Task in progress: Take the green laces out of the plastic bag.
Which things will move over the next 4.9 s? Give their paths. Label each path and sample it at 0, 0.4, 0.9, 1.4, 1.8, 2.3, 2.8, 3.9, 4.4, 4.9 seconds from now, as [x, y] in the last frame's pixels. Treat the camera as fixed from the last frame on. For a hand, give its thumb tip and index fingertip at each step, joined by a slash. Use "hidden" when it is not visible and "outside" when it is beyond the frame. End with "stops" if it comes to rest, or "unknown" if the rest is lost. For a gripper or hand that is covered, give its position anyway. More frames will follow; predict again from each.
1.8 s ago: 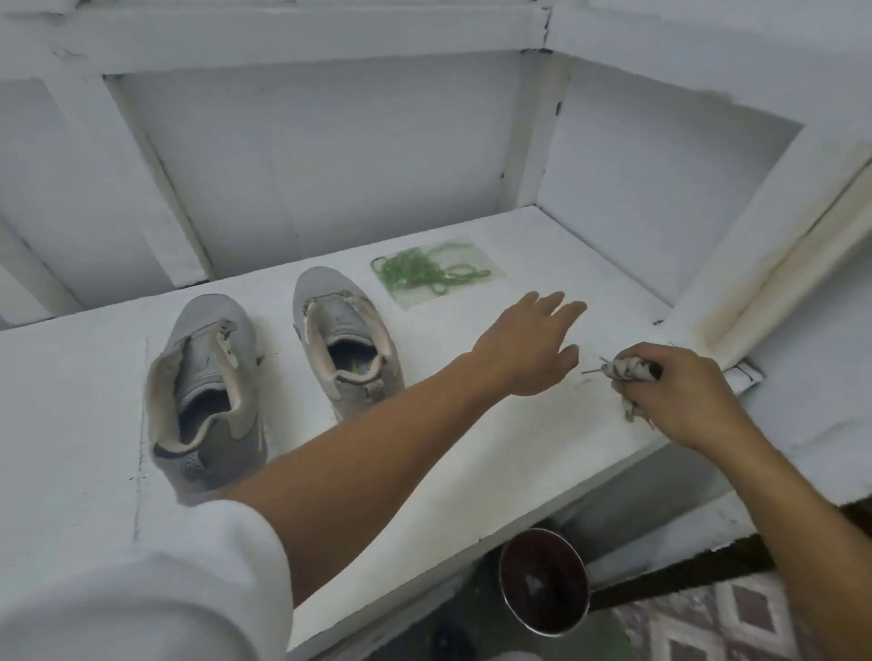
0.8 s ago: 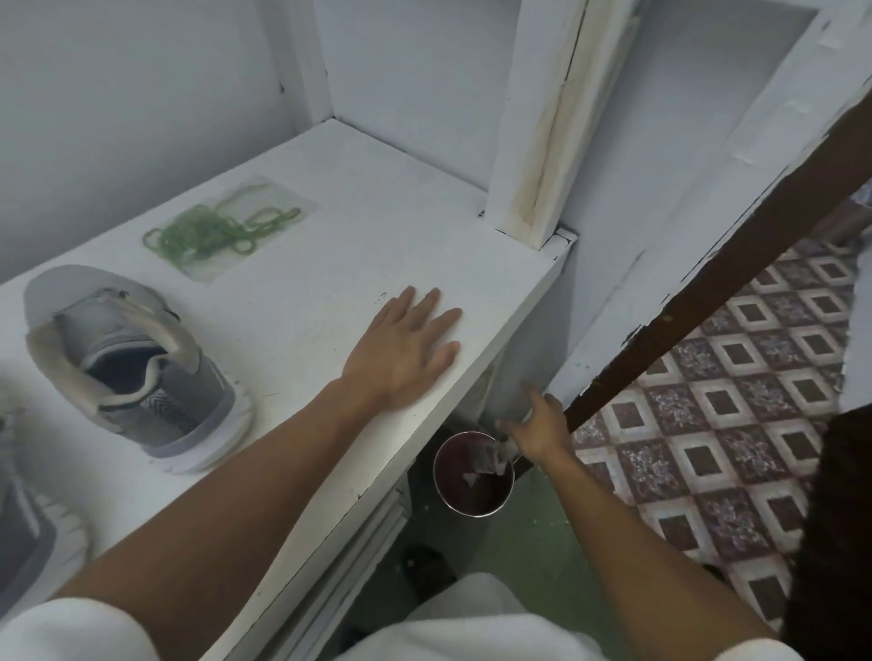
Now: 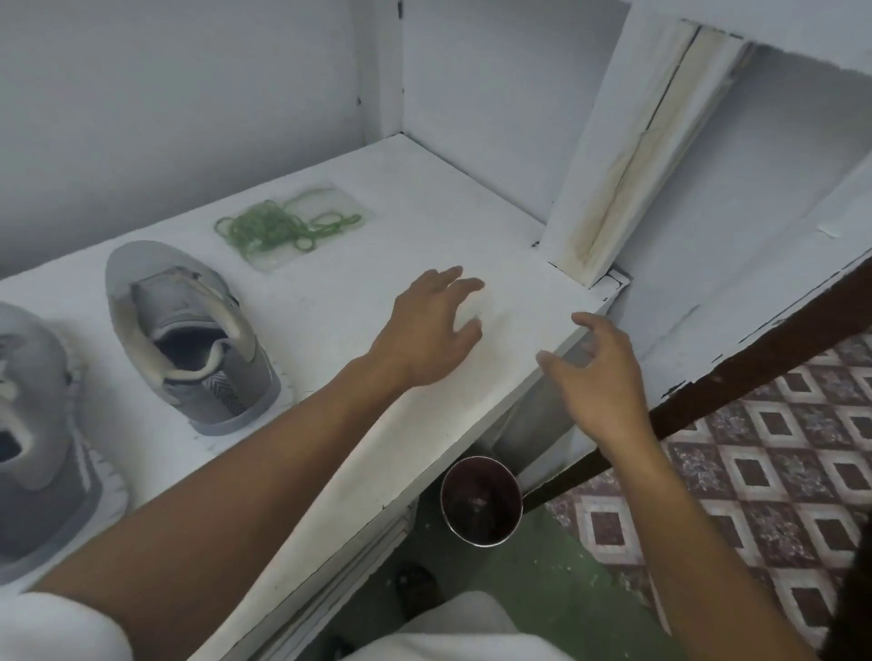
clear plastic bag: [292, 226] [292, 226] [292, 226] [281, 215] [296, 222] [292, 179] outside hidden outside outside
green shoelace: [272, 228] [272, 228] [272, 228] [274, 225] [287, 234] [289, 195] [16, 218] outside outside outside
left hand: [477, 317]/[478, 278] [328, 207]/[321, 164] [203, 187]/[203, 184] [241, 208]/[224, 219] [259, 231]/[245, 229] [253, 194]/[241, 198] outside outside outside outside
right hand: [541, 346]/[571, 306] [403, 226]/[434, 177] [315, 160]/[332, 139] [334, 205]/[353, 188] [370, 214]/[373, 213] [360, 177]/[353, 166] [189, 132]/[154, 134] outside outside outside

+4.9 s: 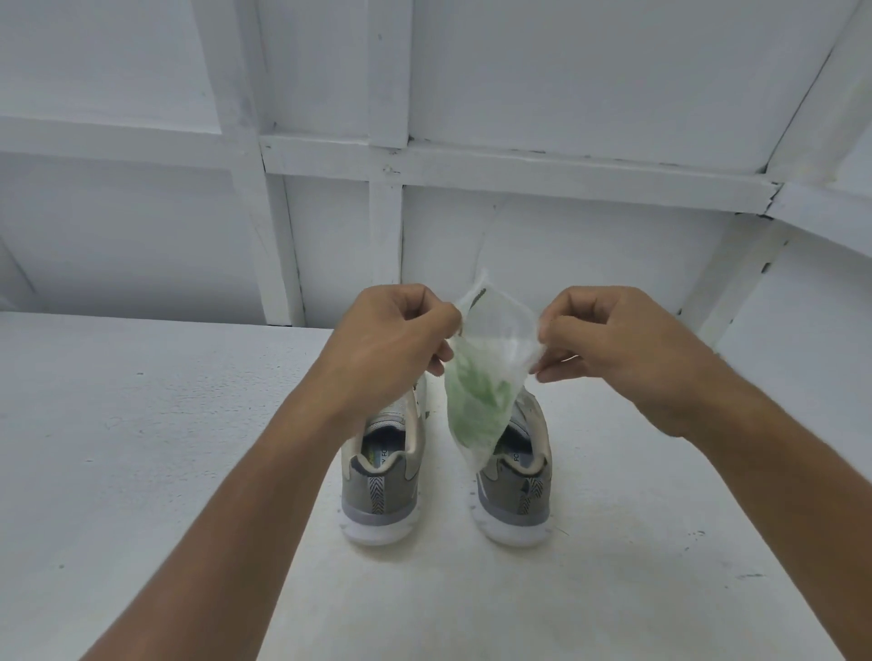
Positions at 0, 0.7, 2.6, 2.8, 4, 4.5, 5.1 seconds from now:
clear plastic bag: [488, 368] [500, 384] [519, 405] [526, 407] [531, 427] [538, 421] [531, 426]
green shoelace: [478, 395] [482, 408] [476, 409] [482, 411] [492, 428] stops
left hand: [451, 315]/[449, 343] [500, 305]/[501, 330] [479, 331]/[497, 331] [478, 331]/[497, 336] [486, 351]/[500, 390] [475, 350]/[493, 384] [480, 359]/[477, 399]
right hand: [543, 333]/[541, 349] [544, 357]/[521, 356] [494, 432]/[474, 385] [518, 446]/[500, 398] [493, 448]/[488, 382] [502, 439]/[485, 368] [500, 441]/[486, 391]

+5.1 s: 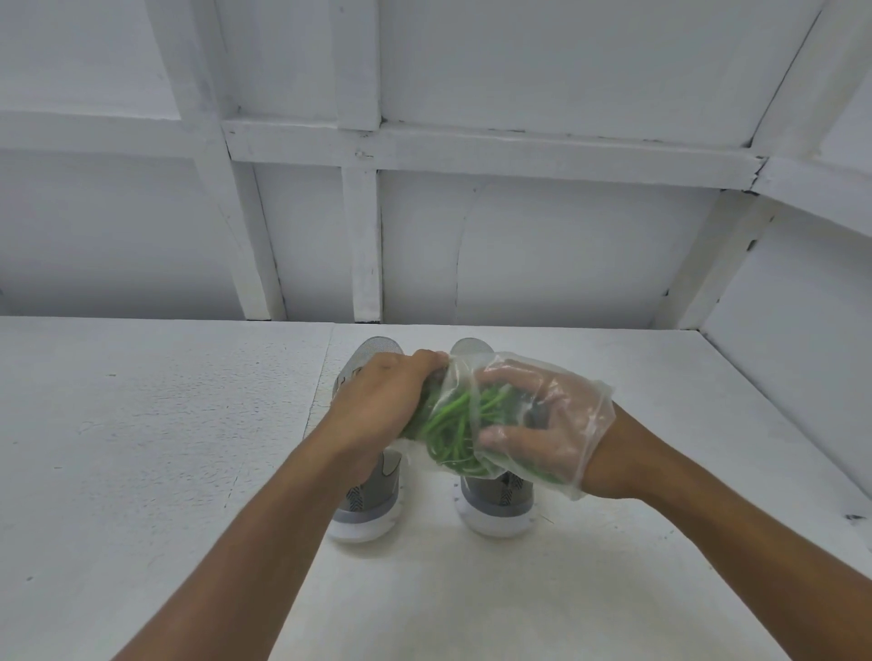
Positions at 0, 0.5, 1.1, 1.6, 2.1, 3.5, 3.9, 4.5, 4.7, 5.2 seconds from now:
clear plastic bag: [507, 417] [501, 400] [474, 351] [506, 345] [465, 337] [478, 374] [471, 372] [480, 352] [486, 344] [479, 343]
green shoelace: [466, 420] [490, 416] [598, 353] [661, 362] [630, 408] [609, 476] stops
green shoelace: hidden hidden [597, 365] [663, 389] [634, 426] [613, 489] stops
left hand: [452, 350]/[453, 391] [412, 314]/[443, 345] [382, 299]/[413, 316] [412, 295]/[439, 312] [374, 287]/[401, 304] [392, 317]/[417, 340] [382, 304]/[397, 333] [411, 324]/[393, 367] [394, 334]/[385, 346] [402, 331]/[401, 371]
right hand: [474, 434]/[458, 383] [504, 422]/[484, 401] [603, 349]/[589, 326] [641, 347]/[626, 334] [629, 402]/[614, 385] [548, 361]/[543, 369] [549, 365]/[547, 365] [570, 350]/[563, 350] [578, 346]/[573, 345] [573, 344]/[563, 341]

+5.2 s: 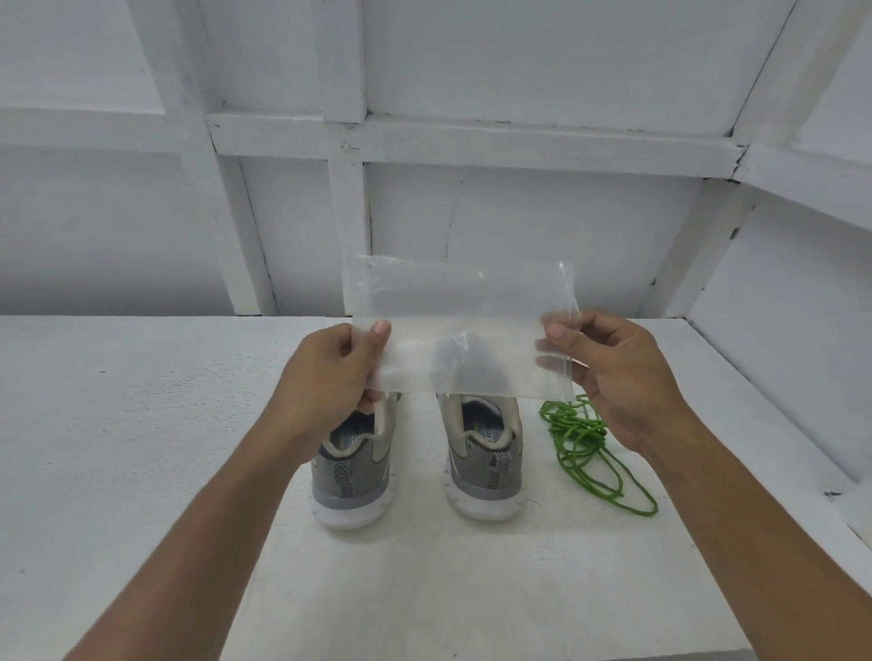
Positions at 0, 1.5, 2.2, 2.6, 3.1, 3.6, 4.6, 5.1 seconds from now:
clear plastic bag: [463, 328] [403, 376] [398, 372] [395, 376] [392, 385] [410, 384] [434, 365] [485, 315]
left hand: [387, 318]/[387, 358] [447, 263]/[443, 283] [469, 272]/[451, 295] [472, 273]/[452, 294] [457, 272]/[439, 292] [481, 288]/[466, 309] [454, 276]/[439, 284] [435, 288]/[420, 281]
right hand: [555, 328]/[546, 326] [485, 328]/[480, 336] [495, 332]/[501, 349] [506, 332]/[500, 340] [515, 328]/[509, 338] [473, 306]/[478, 323] [485, 310]/[489, 324] [533, 261]/[532, 267]

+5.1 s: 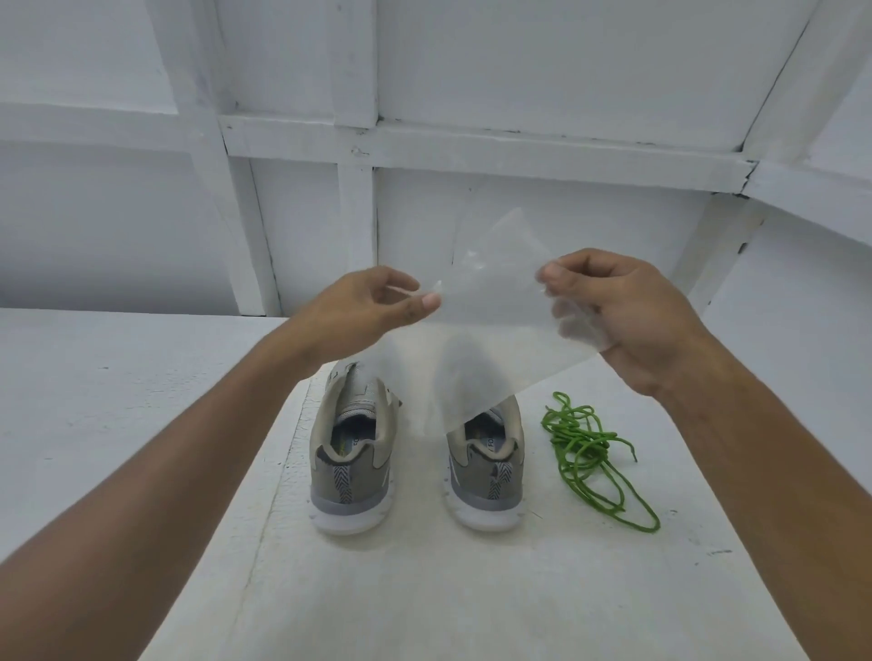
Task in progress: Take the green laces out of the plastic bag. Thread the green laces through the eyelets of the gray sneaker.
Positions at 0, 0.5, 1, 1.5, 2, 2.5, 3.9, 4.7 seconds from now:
clear plastic bag: [490, 324] [555, 286] [584, 318] [578, 347] [583, 356] [573, 361] stops
green shoelace: [579, 436] [579, 436] [579, 436] [579, 436] [579, 436] [579, 436] [639, 304] [592, 253]
left hand: [442, 296]/[426, 288] [480, 324]/[470, 307] [515, 327]/[524, 321] [520, 356]/[520, 346] [524, 373]/[522, 357] [540, 357]/[540, 339] [647, 252]/[663, 267] [574, 275]/[596, 284]
right hand: [540, 272]/[540, 277] [618, 267]/[616, 266] [629, 324]/[629, 324] [622, 362]/[621, 350] [623, 369]/[620, 362] [578, 373]/[585, 376] [587, 375]/[594, 386] [621, 251]/[628, 260]

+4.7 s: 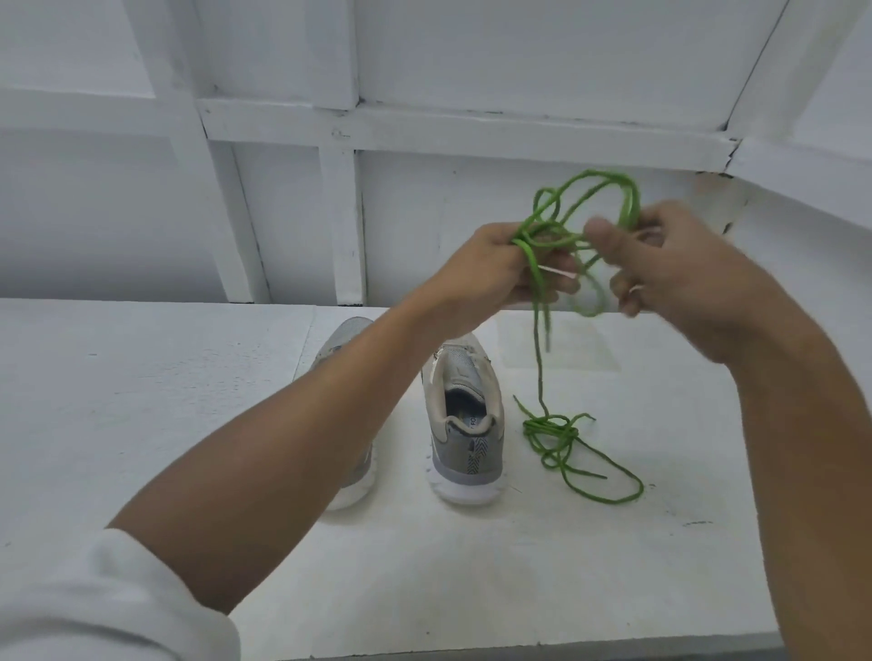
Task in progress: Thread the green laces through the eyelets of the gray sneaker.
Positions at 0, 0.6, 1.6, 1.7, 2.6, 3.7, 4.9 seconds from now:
green shoelace: [565, 229] [439, 190] [411, 403] [410, 399] [401, 389] [406, 409] [416, 416]
gray sneaker: [463, 413] [463, 413] [463, 413] [463, 413] [463, 409] [479, 409] [484, 384]
left hand: [545, 250]/[567, 259] [419, 185]/[438, 189] [393, 375]/[407, 355] [379, 349]/[404, 328] [375, 265]/[373, 270] [393, 310]/[399, 323] [354, 339]/[356, 337]
right hand: [579, 219]/[597, 234] [539, 347]/[541, 363] [437, 302]/[427, 297] [439, 303]/[429, 294] [466, 369]/[491, 342] [491, 343]/[499, 322] [387, 334]/[376, 339]

